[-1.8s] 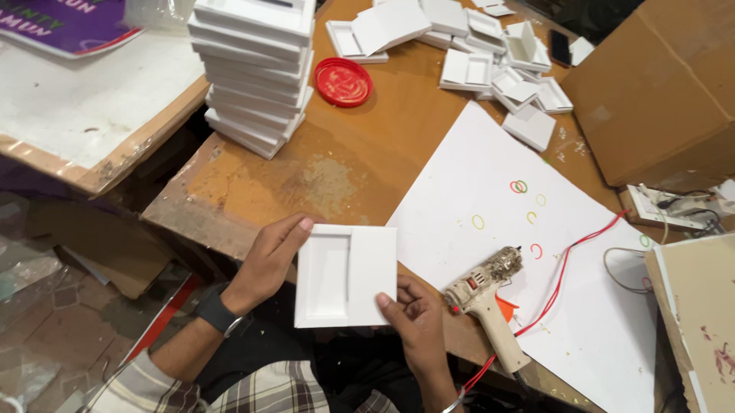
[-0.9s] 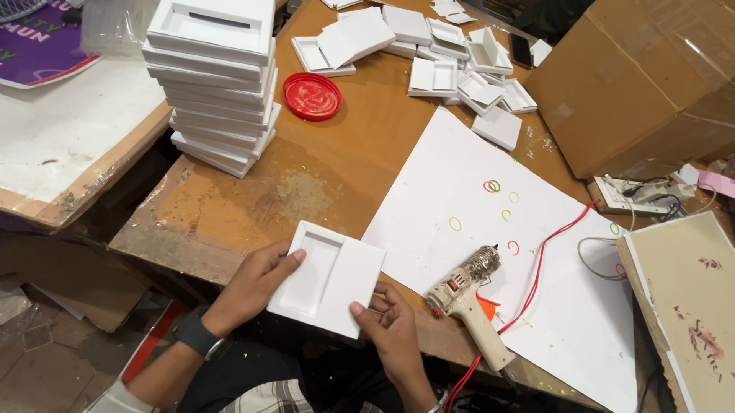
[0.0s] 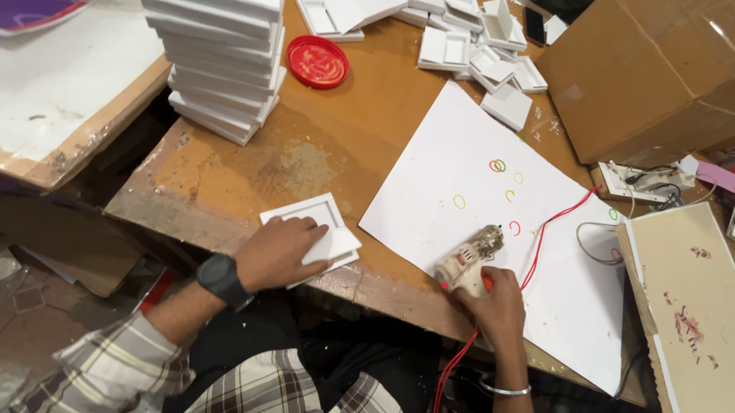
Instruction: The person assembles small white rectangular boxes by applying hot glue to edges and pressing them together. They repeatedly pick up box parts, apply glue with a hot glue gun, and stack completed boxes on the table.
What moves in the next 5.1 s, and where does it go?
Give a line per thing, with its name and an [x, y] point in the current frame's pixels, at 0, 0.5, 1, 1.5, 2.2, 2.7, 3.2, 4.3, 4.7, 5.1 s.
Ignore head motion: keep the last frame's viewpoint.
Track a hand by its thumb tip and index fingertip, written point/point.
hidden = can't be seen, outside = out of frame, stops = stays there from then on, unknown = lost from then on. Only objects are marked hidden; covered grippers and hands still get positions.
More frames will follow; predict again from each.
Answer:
white cardboard box tray: [312, 236] [316, 239] [321, 237] [315, 237] [312, 237] [313, 231] [310, 231] [309, 237] [314, 244] [337, 267]
hot glue gun: [473, 273] [395, 309] [356, 292] [379, 315] [398, 277] [445, 289] [458, 245] [461, 251] stops
left hand: [329, 264]/[323, 230] [325, 231]/[311, 239] [328, 228]/[310, 237] [325, 228]/[313, 237] [324, 230]/[309, 243] [330, 256]/[315, 240] [318, 280]/[317, 237] [288, 257]/[259, 210] [277, 236]/[267, 214] [296, 255]/[296, 235]
right hand: [457, 291]/[484, 273] [399, 334]/[378, 307] [359, 313]/[343, 309] [383, 346]/[370, 338] [398, 299]/[385, 299] [440, 310]/[431, 302] [441, 269]/[469, 237] [342, 239]/[353, 209] [338, 216]/[346, 208] [381, 253]/[383, 235]

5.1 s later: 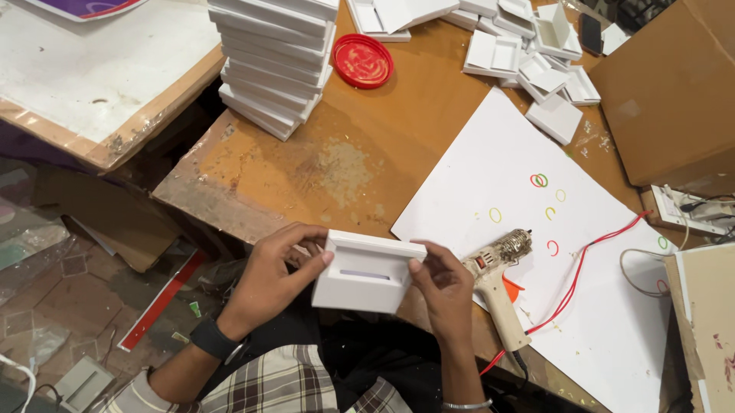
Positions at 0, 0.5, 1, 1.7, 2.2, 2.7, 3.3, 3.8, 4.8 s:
white cardboard box tray: [366, 272] [364, 305] [364, 305] [364, 296] [372, 299] [369, 311] [360, 304] [360, 304] [349, 300]
left hand: [327, 257]/[329, 236] [334, 260]/[338, 266] [328, 268]/[332, 262] [323, 276]/[325, 260] [335, 286]/[346, 272] [333, 294]/[346, 278] [328, 286]/[338, 276] [331, 281]/[335, 276] [315, 277]/[329, 274]
right hand: [411, 262]/[414, 243] [425, 274]/[414, 269] [451, 275]/[432, 266] [419, 314]/[430, 287] [432, 283]/[436, 259] [444, 268]/[435, 273] [436, 287]/[434, 283] [402, 314]/[402, 293] [396, 310]/[386, 304]

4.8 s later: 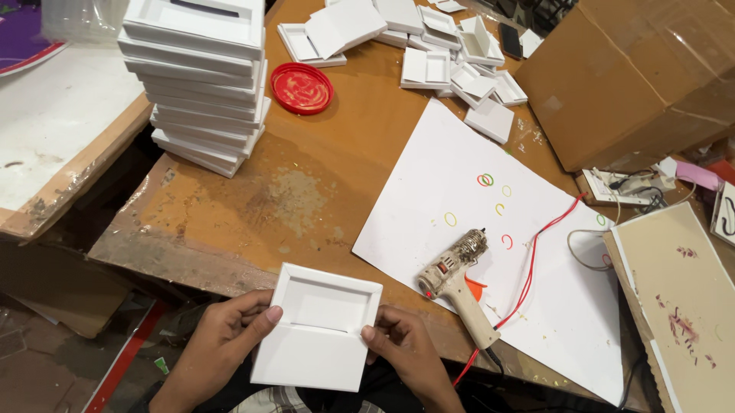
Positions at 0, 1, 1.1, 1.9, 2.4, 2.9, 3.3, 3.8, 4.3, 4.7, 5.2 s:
white cardboard box tray: [317, 328] [258, 268] [257, 267] outside outside [211, 2] [214, 7] [208, 12] stops
left hand: [277, 311]/[293, 304] [185, 271]/[216, 250] [193, 277]/[216, 252] [199, 253]/[211, 239] [191, 17]/outside [210, 48]/[171, 13] [213, 60]/[179, 8] [181, 34]/outside [306, 194]/[296, 152] [376, 225]/[361, 189] [387, 234]/[375, 201]
right hand: [366, 330]/[356, 324] [322, 304]/[316, 286] [320, 302]/[315, 283] [253, 12]/[264, 32] [265, 29]/[279, 40] [264, 36]/[282, 45] [261, 40]/[281, 46] [263, 23]/[285, 11] [312, 208]/[318, 196] [393, 224]/[405, 221] [395, 243]/[402, 239]

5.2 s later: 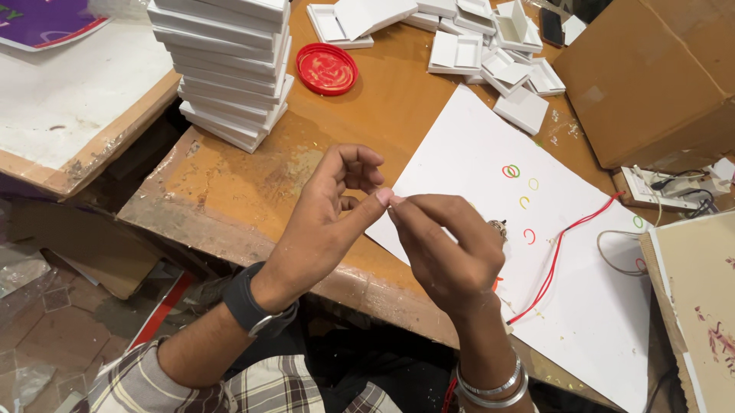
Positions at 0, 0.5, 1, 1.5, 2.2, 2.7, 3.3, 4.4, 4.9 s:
left hand: [388, 196]/[379, 165] [388, 201]/[377, 165] [381, 205]/[371, 168] [318, 198]/[312, 169] [201, 33]/outside [198, 63]/outside [357, 184]/[372, 164] [375, 178]/[376, 153] [377, 177]/[378, 153]
right hand: [395, 205]/[400, 198] [397, 206]/[409, 203] [386, 211]/[391, 206] [394, 212]/[398, 221] [359, 288]/[360, 279] [358, 288]/[361, 279] [363, 285]/[366, 279] [456, 156]/[462, 142] [464, 106]/[456, 95]

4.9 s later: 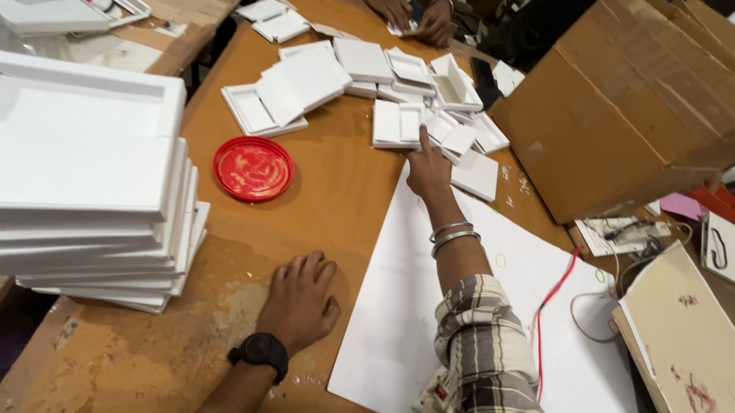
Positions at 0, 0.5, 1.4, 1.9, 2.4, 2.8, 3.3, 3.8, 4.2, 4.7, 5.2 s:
white cardboard box tray: [399, 124] [390, 156] outside outside outside outside outside outside outside outside outside
left hand: [332, 300]/[329, 267] [333, 299]/[329, 267] [326, 291]/[325, 259] [323, 259]/[324, 249] [327, 269]/[323, 254] [330, 273]/[324, 253] [331, 277]/[324, 253] [330, 274]/[324, 251] [326, 269]/[322, 247] [225, 410]/[179, 363] outside/[256, 370]
right hand: [419, 175]/[409, 163] [414, 173]/[403, 160] outside outside outside outside outside outside outside outside outside/[373, 394]

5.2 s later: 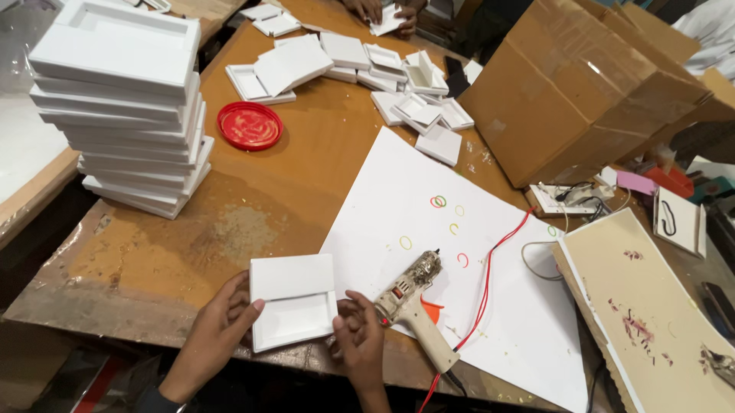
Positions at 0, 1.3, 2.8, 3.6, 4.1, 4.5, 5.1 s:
white cardboard box tray: [294, 302] [297, 324] [296, 342] [293, 345] [294, 317] [308, 295] [305, 301]
left hand: [259, 303]/[251, 275] [267, 329]/[260, 278] [255, 359]/[250, 307] [261, 356]/[256, 326] [259, 315]/[274, 300] [270, 333]/[273, 288] [266, 309]/[274, 302]
right hand: [336, 318]/[347, 294] [326, 332]/[336, 301] [319, 356]/[334, 329] [317, 351]/[321, 331] [331, 349]/[325, 329] [334, 334]/[337, 308] [327, 345]/[331, 315]

